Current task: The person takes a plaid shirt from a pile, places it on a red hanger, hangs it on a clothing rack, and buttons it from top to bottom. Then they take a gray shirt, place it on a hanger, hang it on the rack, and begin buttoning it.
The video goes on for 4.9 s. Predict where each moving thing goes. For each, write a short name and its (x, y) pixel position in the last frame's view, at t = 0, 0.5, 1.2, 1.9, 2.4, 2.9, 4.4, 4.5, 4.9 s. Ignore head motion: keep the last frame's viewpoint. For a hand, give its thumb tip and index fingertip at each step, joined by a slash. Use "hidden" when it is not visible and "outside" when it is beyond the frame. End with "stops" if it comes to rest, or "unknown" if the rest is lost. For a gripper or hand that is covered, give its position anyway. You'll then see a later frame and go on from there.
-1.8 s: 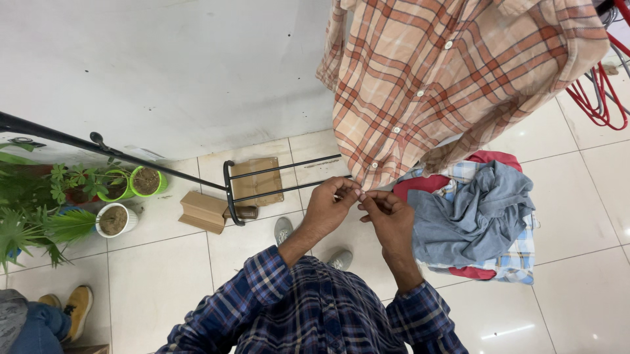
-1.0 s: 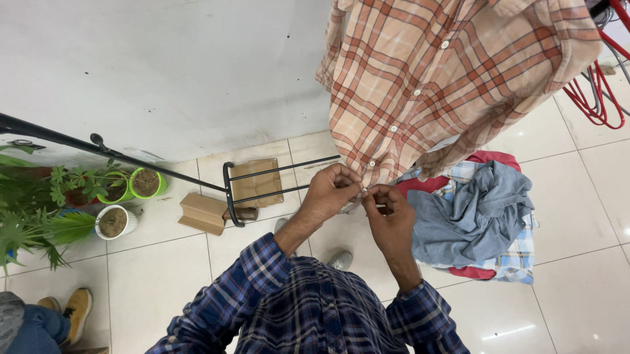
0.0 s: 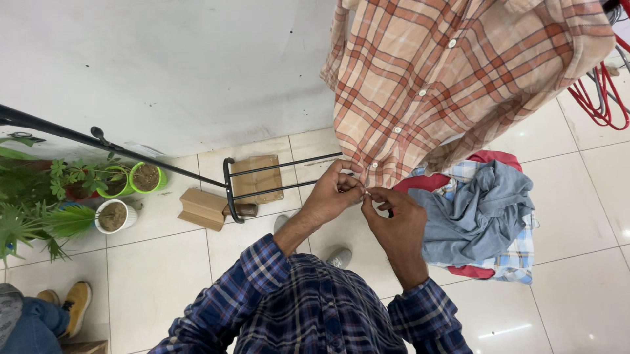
peach plaid shirt: (446, 79) (445, 78) (444, 74) (469, 59) (471, 18) (493, 30) (529, 69) stops
gray-blue shirt: (474, 216) (474, 216) (474, 216) (474, 216) (474, 216) (474, 216) (473, 206) (479, 204) (528, 204)
left hand: (361, 192)/(359, 171) (360, 192)/(358, 173) (357, 193)/(357, 177) (394, 13)/outside outside outside unknown
right hand: (366, 199)/(372, 188) (364, 196)/(371, 191) (363, 199)/(367, 195) (561, 59)/outside (567, 55)/(569, 53) (587, 58)/(589, 62) (466, 203)/(473, 197) (474, 199)/(477, 192) (528, 190)/(542, 174)

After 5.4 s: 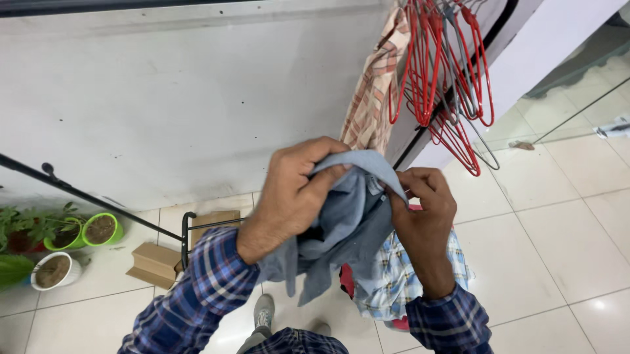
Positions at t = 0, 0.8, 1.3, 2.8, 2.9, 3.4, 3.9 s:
gray-blue shirt: (340, 221) (261, 222) (244, 238) (237, 238) (238, 239) (229, 224) (229, 221)
red hanger: hidden hidden hidden (492, 167) (496, 182) (416, 261) (281, 201)
left hand: (342, 164)/(347, 155) (226, 156)/(232, 152) (240, 166)/(238, 158) (234, 164)/(232, 153) (236, 161)/(234, 152) (228, 143)/(227, 140) (242, 157)/(254, 149)
right hand: (391, 184)/(396, 171) (242, 152)/(250, 142) (357, 75)/(355, 74) (509, 176)/(513, 148) (514, 197)/(518, 170) (448, 260)/(445, 242) (294, 202)/(301, 181)

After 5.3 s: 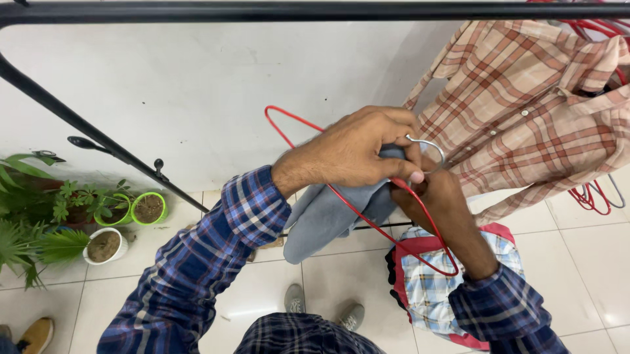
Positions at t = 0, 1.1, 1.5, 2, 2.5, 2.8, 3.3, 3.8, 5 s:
gray-blue shirt: (340, 211) (429, 225) (418, 226) (434, 212) (418, 239) (444, 243) (477, 240) (491, 247) (448, 203)
red hanger: (379, 187) (379, 189) (396, 194) (392, 185) (391, 193) (480, 157) (585, 143) (624, 163) (593, 181)
left hand: (420, 181)/(411, 173) (401, 156)/(388, 158) (417, 161)/(407, 162) (421, 150)/(414, 154) (457, 170)/(447, 159) (402, 141)/(393, 132) (412, 218)/(412, 199) (438, 218)/(432, 207) (426, 111)/(432, 89)
right hand: (395, 191)/(409, 168) (470, 153)/(470, 138) (443, 167)/(450, 154) (436, 214)/(453, 184) (431, 187)/(446, 175) (509, 165)/(521, 158) outside/(629, 173) outside outside

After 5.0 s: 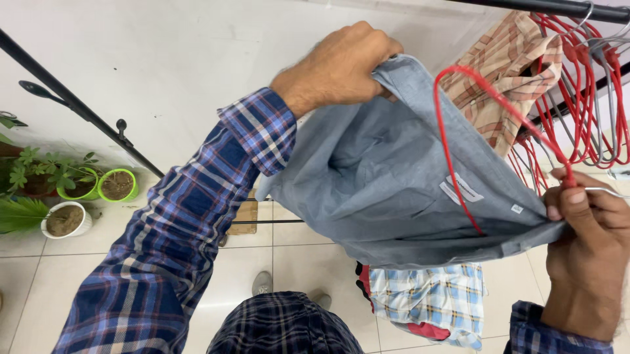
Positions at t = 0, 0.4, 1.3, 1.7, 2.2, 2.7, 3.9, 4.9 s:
gray-blue shirt: (404, 182) (410, 191) (408, 184) (408, 202) (418, 211) (404, 199) (401, 205) (411, 221)
red hanger: (527, 167) (477, 188) (478, 186) (462, 185) (449, 162) (442, 165) (439, 173) (429, 175)
left hand: (389, 92)/(395, 72) (386, 76)/(401, 58) (387, 203)/(421, 165) (393, 180)/(413, 130) (451, 145)/(450, 138) (443, 148)/(449, 143) (434, 155)/(446, 151) (430, 158)/(437, 154)
right hand: (568, 189)/(560, 180) (507, 197)/(511, 187) (473, 185)/(480, 167) (459, 178)/(465, 166) (490, 167)/(490, 148) (486, 172)/(477, 181) (471, 161)/(470, 166) (459, 188)/(471, 175)

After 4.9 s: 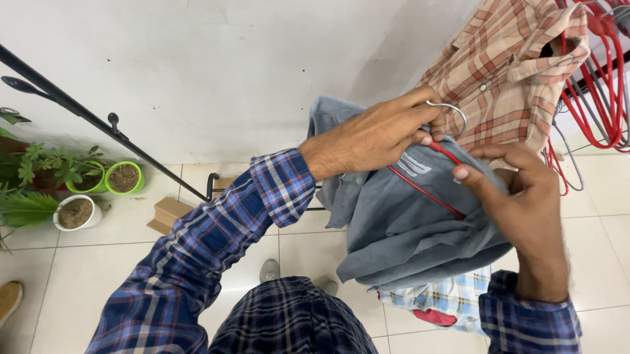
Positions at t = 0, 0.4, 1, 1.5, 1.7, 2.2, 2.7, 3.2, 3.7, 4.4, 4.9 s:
gray-blue shirt: (413, 206) (404, 204) (393, 195) (387, 188) (388, 191) (390, 176) (407, 133) (395, 125) (393, 120) (384, 97) (377, 97)
red hanger: (431, 159) (432, 158) (436, 161) (428, 144) (427, 144) (424, 105) (448, 19) (423, 26) (424, 22) (404, 23) (404, 23)
left hand: (432, 141)/(439, 137) (435, 141)/(440, 137) (444, 143)/(447, 130) (432, 125)/(430, 116) (433, 128)/(432, 119) (424, 93)/(427, 58) (396, 43)/(398, 6) (373, 49)/(381, 16) (369, 57)/(379, 26) (353, 87)/(341, 62) (338, 86)/(336, 71)
right hand: (463, 171)/(476, 157) (482, 167)/(501, 160) (455, 154)/(463, 151) (458, 222)/(455, 151) (444, 187)/(448, 158) (463, 133)/(478, 126) (492, 48)/(507, 40) (453, 53)/(471, 46) (447, 81)/(479, 54) (390, 126)/(412, 124) (382, 111)/(412, 121)

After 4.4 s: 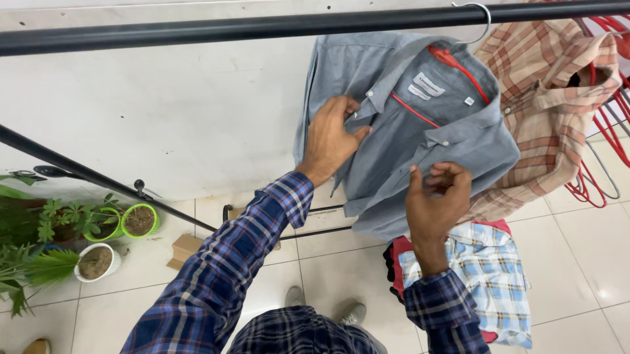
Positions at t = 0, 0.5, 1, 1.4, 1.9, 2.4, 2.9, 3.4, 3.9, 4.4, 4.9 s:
gray-blue shirt: (404, 138) (396, 136) (399, 130) (410, 136) (398, 141) (383, 133) (387, 140) (396, 137) stops
left hand: (369, 128)/(355, 105) (354, 129)/(351, 115) (367, 158)/(359, 154) (372, 171)/(371, 164) (356, 169)/(359, 160) (345, 154)/(350, 150) (383, 184)/(380, 165) (392, 171)/(390, 170) (393, 176)/(391, 172) (375, 164)/(378, 148) (357, 152)/(357, 149)
right hand: (413, 166)/(437, 164) (401, 148)/(435, 157) (435, 157)/(442, 160) (454, 183)/(457, 186) (418, 193)/(419, 190) (416, 186)/(404, 186) (419, 178)/(407, 181) (381, 190)/(399, 175) (390, 181)/(407, 175) (401, 188)/(402, 188) (389, 185)/(388, 193)

